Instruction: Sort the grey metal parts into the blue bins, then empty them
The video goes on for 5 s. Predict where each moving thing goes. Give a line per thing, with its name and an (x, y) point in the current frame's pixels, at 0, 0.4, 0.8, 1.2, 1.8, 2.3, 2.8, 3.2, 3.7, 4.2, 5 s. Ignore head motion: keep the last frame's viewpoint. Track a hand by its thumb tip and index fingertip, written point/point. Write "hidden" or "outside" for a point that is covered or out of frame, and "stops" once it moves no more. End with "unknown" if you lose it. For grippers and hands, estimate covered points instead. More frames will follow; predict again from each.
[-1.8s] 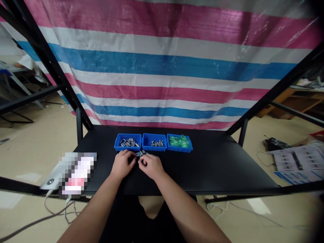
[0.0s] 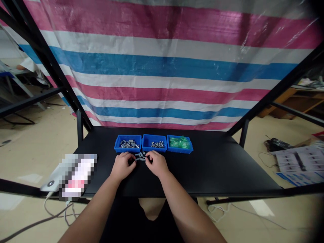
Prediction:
left hand: (135, 161)/(135, 160) (130, 148)/(128, 147) (126, 151)/(125, 148) (135, 158)/(135, 155) (137, 160)/(134, 159) (128, 150)/(128, 147) (136, 160)/(137, 160) (136, 161)/(142, 153) (136, 157)/(136, 156) (133, 154)/(135, 151) (133, 160)/(136, 158)
right hand: (147, 159)/(146, 157) (145, 159)/(143, 158) (148, 152)/(148, 152) (153, 153)/(154, 155) (145, 156)/(144, 153) (146, 157)/(145, 158) (153, 148)/(153, 147) (147, 158)/(146, 159) (147, 158)/(143, 152) (145, 159)/(144, 156) (144, 158)/(142, 157)

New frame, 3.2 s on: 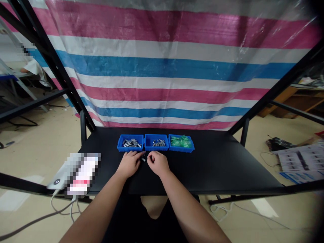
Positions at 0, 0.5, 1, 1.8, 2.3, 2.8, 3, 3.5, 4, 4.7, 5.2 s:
left hand: (139, 159)/(145, 152) (138, 156)/(139, 155) (136, 152)/(137, 150) (136, 159)/(138, 157) (138, 160)/(140, 159) (137, 157)/(138, 157) (141, 149)/(142, 149) (144, 156)/(148, 153) (135, 146)/(137, 144) (128, 145)/(126, 142) (126, 151)/(123, 146)
right hand: (150, 157)/(149, 158) (149, 157)/(145, 151) (147, 157)/(146, 155) (147, 157)/(144, 156) (153, 155)/(152, 155) (145, 160)/(144, 159) (145, 160)/(144, 159) (147, 157)/(145, 155) (149, 157)/(146, 154) (159, 151)/(160, 147) (160, 148)/(161, 146)

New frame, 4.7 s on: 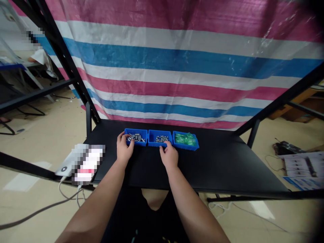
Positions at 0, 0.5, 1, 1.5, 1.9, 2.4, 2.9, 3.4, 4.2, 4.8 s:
blue plastic bin: (135, 137) (134, 141) (139, 145) (130, 139) (126, 136) stops
left hand: (132, 139)/(130, 136) (129, 145)/(127, 140) (134, 146)/(132, 140) (119, 139)/(119, 138) (117, 137)/(118, 135) (150, 142)/(145, 134) (149, 143)/(147, 134) (149, 143)/(150, 138) (151, 146)/(150, 137) (151, 148)/(148, 138)
right hand: (162, 147)/(163, 143) (163, 144)/(164, 142) (163, 144)/(163, 142) (160, 146)/(160, 145) (159, 146)/(160, 144) (166, 142)/(165, 141) (164, 145)/(166, 143) (163, 145)/(169, 139) stops

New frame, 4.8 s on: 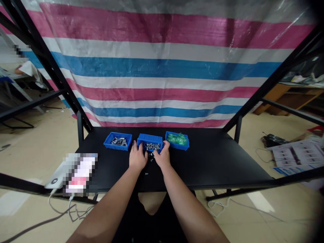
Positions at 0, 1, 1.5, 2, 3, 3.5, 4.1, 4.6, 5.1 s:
left hand: (145, 151)/(142, 142) (152, 161)/(139, 146) (158, 165)/(145, 148) (159, 160)/(153, 146) (158, 156)/(151, 144) (156, 152)/(148, 141) (153, 147)/(149, 141) (153, 146)/(149, 141) (153, 148)/(152, 144)
right hand: (156, 150)/(162, 141) (156, 147)/(162, 140) (158, 144)/(162, 137) (157, 144)/(160, 141) (160, 143)/(162, 140) (159, 144)/(161, 140) (154, 147)/(159, 141) (155, 146)/(159, 141) (153, 148)/(158, 141)

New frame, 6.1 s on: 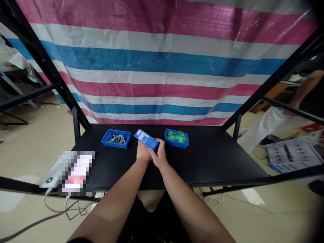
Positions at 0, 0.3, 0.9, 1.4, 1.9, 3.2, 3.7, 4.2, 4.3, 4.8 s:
blue plastic bin: (147, 139) (147, 139) (148, 138) (150, 138) (155, 135) (162, 134) (163, 134) stops
pile of small metal screws: hidden hidden hidden hidden hidden (154, 146) (159, 150) (161, 153) stops
left hand: (153, 147)/(152, 140) (153, 146)/(152, 140) (153, 146)/(151, 140) (152, 146)/(150, 141) (153, 144)/(147, 137) (159, 149)/(152, 137) (162, 157)/(161, 142) (163, 159)/(166, 148) stops
right hand: (151, 149)/(155, 140) (151, 149)/(156, 141) (151, 148)/(156, 141) (152, 147)/(158, 140) (156, 145)/(163, 139) (170, 144)/(173, 140) unknown

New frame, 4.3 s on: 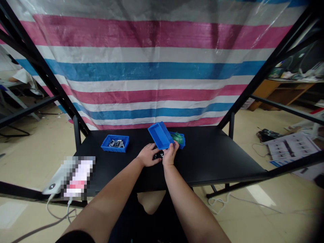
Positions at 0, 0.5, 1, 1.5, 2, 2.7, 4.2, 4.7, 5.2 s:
blue plastic bin: (161, 136) (162, 136) (163, 135) (156, 139) (145, 134) (148, 136) stops
pile of small metal screws: (159, 155) (160, 154) (160, 154) (153, 154) (153, 154) (153, 154) (151, 151) stops
left hand: (161, 160)/(163, 148) (162, 159)/(163, 148) (161, 159)/(161, 149) (147, 146)/(144, 138) (139, 141)/(139, 139) (142, 143)/(140, 137) (148, 159)/(150, 150) (151, 161)/(151, 150) (150, 161)/(151, 150)
right hand: (172, 144)/(173, 142) (174, 144)/(175, 142) (176, 143)/(176, 141) (167, 142)/(170, 140) (164, 143)/(162, 144) (159, 147)/(156, 146) (150, 154)/(153, 144) (151, 151)/(153, 145) (152, 151)/(152, 147)

